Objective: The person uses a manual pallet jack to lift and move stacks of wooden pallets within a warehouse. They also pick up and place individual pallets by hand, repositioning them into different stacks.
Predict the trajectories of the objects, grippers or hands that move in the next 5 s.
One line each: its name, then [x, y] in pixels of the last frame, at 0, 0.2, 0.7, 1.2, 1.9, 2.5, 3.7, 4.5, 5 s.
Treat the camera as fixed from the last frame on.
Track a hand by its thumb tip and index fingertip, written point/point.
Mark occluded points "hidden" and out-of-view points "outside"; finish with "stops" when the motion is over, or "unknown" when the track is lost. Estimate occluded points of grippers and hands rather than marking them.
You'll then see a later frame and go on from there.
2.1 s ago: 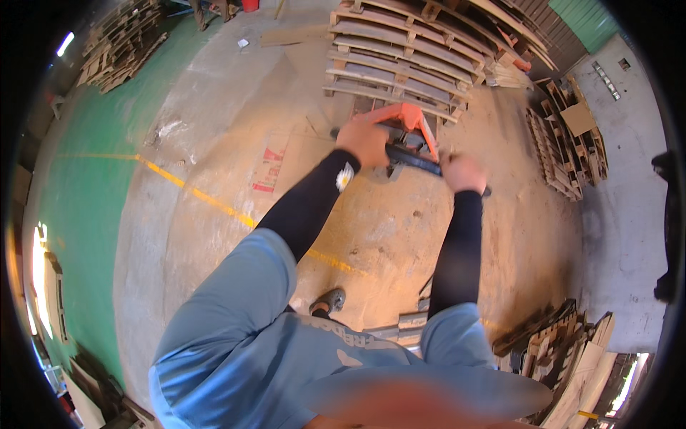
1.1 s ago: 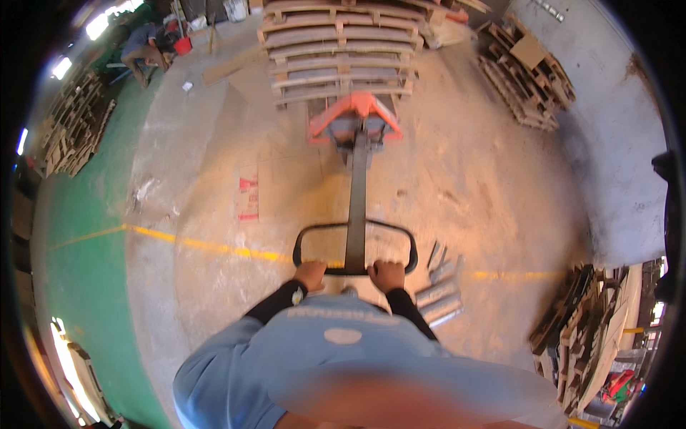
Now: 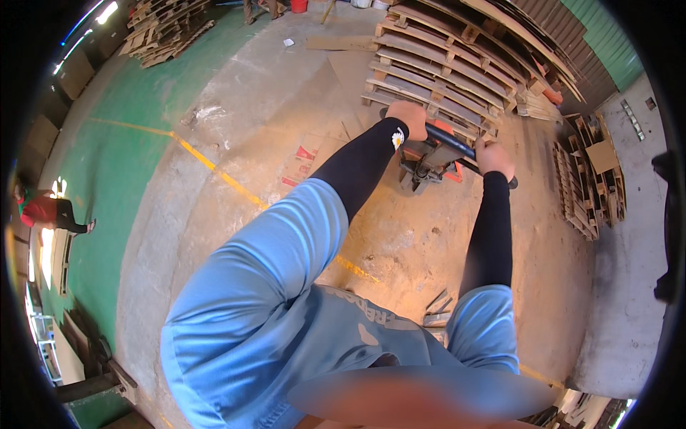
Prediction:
orange manual pallet jack: [433, 159] [431, 145] [429, 165] [443, 159] [509, 172] [516, 160] [558, 215] [588, 211] [581, 227]
stack of wooden pallets topped with cardboard: [450, 62] [448, 66] [450, 76] [471, 71] [534, 104] [538, 99] [578, 176] [605, 155] [603, 172]
left hand: [419, 137]/[418, 132] [364, 240]/[369, 231] [364, 239]/[364, 232] [370, 239]/[369, 232] [426, 87]/[425, 80] [442, 106]/[444, 91] [537, 281]/[533, 280] [591, 223]/[586, 220] [575, 285]/[569, 290]
right hand: [479, 144]/[483, 158] [419, 243]/[427, 252] [416, 251]/[422, 258] [426, 250]/[435, 254] [501, 110]/[497, 117] [512, 135]/[509, 136] [553, 255]/[550, 252] [593, 198]/[590, 189] [581, 255]/[577, 252]

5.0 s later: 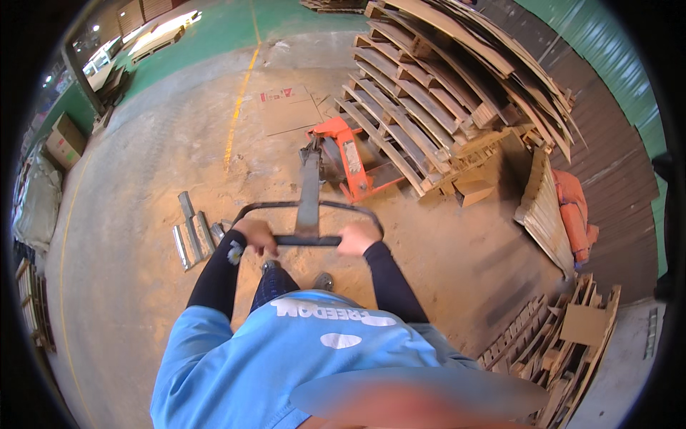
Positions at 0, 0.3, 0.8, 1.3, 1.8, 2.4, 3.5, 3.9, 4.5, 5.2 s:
orange manual pallet jack: [338, 148] [325, 178] [269, 205] [254, 183] [273, 220] [225, 278] [234, 411] outside outside outside
stack of wooden pallets topped with cardboard: [439, 97] [441, 124] [372, 147] [354, 88] [324, 112] [271, 241] outside outside outside outside
left hand: [275, 254]/[264, 250] [272, 272]/[266, 261] [226, 293]/[224, 281] [209, 279]/[201, 262] [251, 81]/[241, 88] [233, 322]/[227, 308] outside/[218, 419] outside outside outside
right hand: [342, 249]/[344, 241] [336, 269]/[340, 260] [290, 301]/[295, 294] [304, 285]/[311, 273] [339, 114]/[337, 102] [312, 331]/[319, 324] outside outside outside outside

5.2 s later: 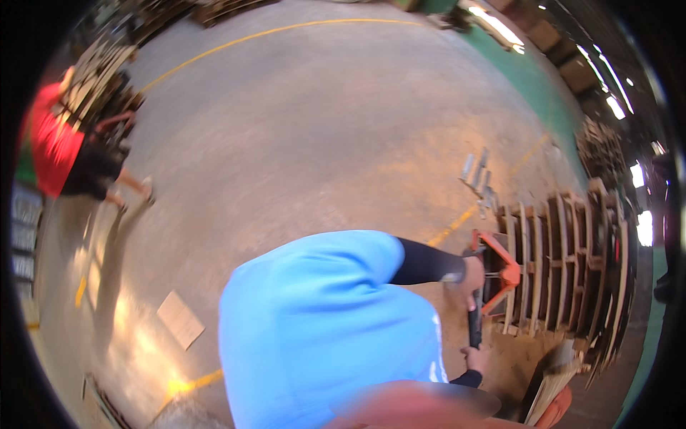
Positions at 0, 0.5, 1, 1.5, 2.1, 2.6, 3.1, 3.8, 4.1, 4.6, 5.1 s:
orange manual pallet jack: [495, 273] [456, 261] [483, 268] [533, 255] [433, 148] [398, 163] [427, 270] [421, 302] [427, 293] [427, 271] [428, 286]
stack of wooden pallets topped with cardboard: [563, 268] [552, 253] [577, 238] [607, 240] [536, 100] [571, 156] [600, 235] [599, 266] [607, 252] [599, 228] [606, 248]
left hand: [465, 312]/[463, 289] [395, 300]/[394, 273] [428, 303]/[425, 290] [542, 328]/[535, 315] [313, 105]/[305, 110] [148, 223]/[148, 230] [170, 229]/[168, 235] [150, 299]/[148, 309] [156, 255]/[156, 262] [159, 257]/[158, 262] [162, 281]/[159, 291]
right hand: [460, 350]/[465, 349] [396, 349]/[406, 345] [437, 323]/[445, 322] [508, 269]/[508, 260] [446, 164]/[447, 157] [445, 167]/[439, 172] [442, 219]/[442, 229] [439, 217]/[448, 232] [436, 230]/[456, 239] [439, 212]/[451, 226] [441, 192]/[452, 213]

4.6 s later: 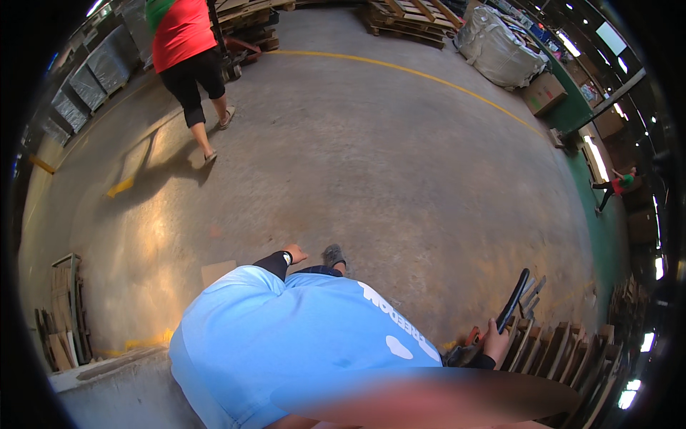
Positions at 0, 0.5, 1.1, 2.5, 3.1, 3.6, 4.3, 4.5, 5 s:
orange manual pallet jack: [472, 345] [470, 351] [480, 354] hidden [502, 279] [513, 259] [530, 217] [539, 220] [552, 198]
stack of wooden pallets topped with cardboard: [560, 359] [556, 368] [557, 372] hidden [568, 285] [588, 264] [590, 223] [599, 232] [605, 206]
left hand: [307, 258]/[299, 258] [295, 272]/[286, 276] [300, 273]/[293, 272] [276, 178]/[270, 184] [343, 104]/[337, 107] [414, 99]/[411, 98] [367, 81]/[360, 84] [370, 65]/[364, 68] [439, 76]/[434, 78]
right hand: [491, 321]/[492, 330] [497, 313]/[496, 324] [497, 314]/[495, 325] [446, 157]/[446, 164] [473, 286]/[470, 295] [469, 262]/[466, 272] [513, 217]/[511, 225] [529, 224]/[525, 227] [542, 193]/[539, 201]

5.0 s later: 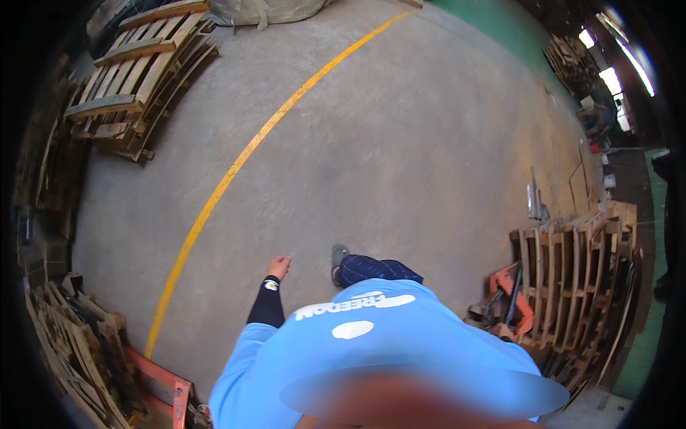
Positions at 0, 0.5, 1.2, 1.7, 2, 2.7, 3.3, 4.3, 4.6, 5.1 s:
orange manual pallet jack: [510, 300] [507, 257] [513, 157] [515, 92] [509, 59] [564, 23] [588, 20] outside outside outside
stack of wooden pallets topped with cardboard: [573, 281] [585, 236] [591, 123] [577, 77] [567, 50] [597, 37] hidden hidden hidden hidden
left hand: [287, 257]/[287, 262] [228, 238]/[226, 244] [279, 35]/[278, 39] [261, 40]/[259, 40] outside outside [554, 0]/[567, 9] outside outside outside
right hand: [497, 326]/[496, 330] [490, 292]/[489, 299] [477, 183]/[496, 203] [493, 93]/[503, 110] [483, 53]/[491, 63] [531, 2]/[534, 8] outside outside outside outside

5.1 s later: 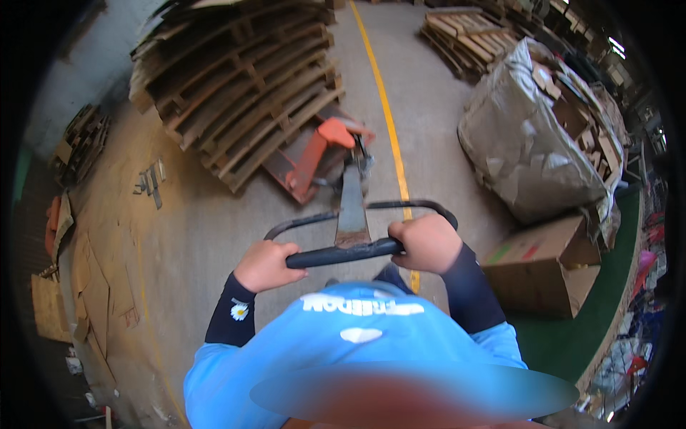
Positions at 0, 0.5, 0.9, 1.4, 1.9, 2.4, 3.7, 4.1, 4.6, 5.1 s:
orange manual pallet jack: [330, 148] [364, 172] [412, 117] outside outside outside [153, 73] [135, 53] [170, 44] [152, 64]
stack of wooden pallets topped with cardboard: [238, 84] [274, 43] [341, 5] outside outside outside outside outside outside outside
left hand: [304, 273]/[293, 263] [215, 181]/[205, 170] [176, 273]/[177, 279] [184, 104]/[162, 122] outside outside unknown
right hand: [403, 254]/[403, 240] [451, 121]/[459, 112] [462, 99]/[475, 103] [459, 14]/[467, 15] outside outside outside outside outside [187, 7]/[190, 2]

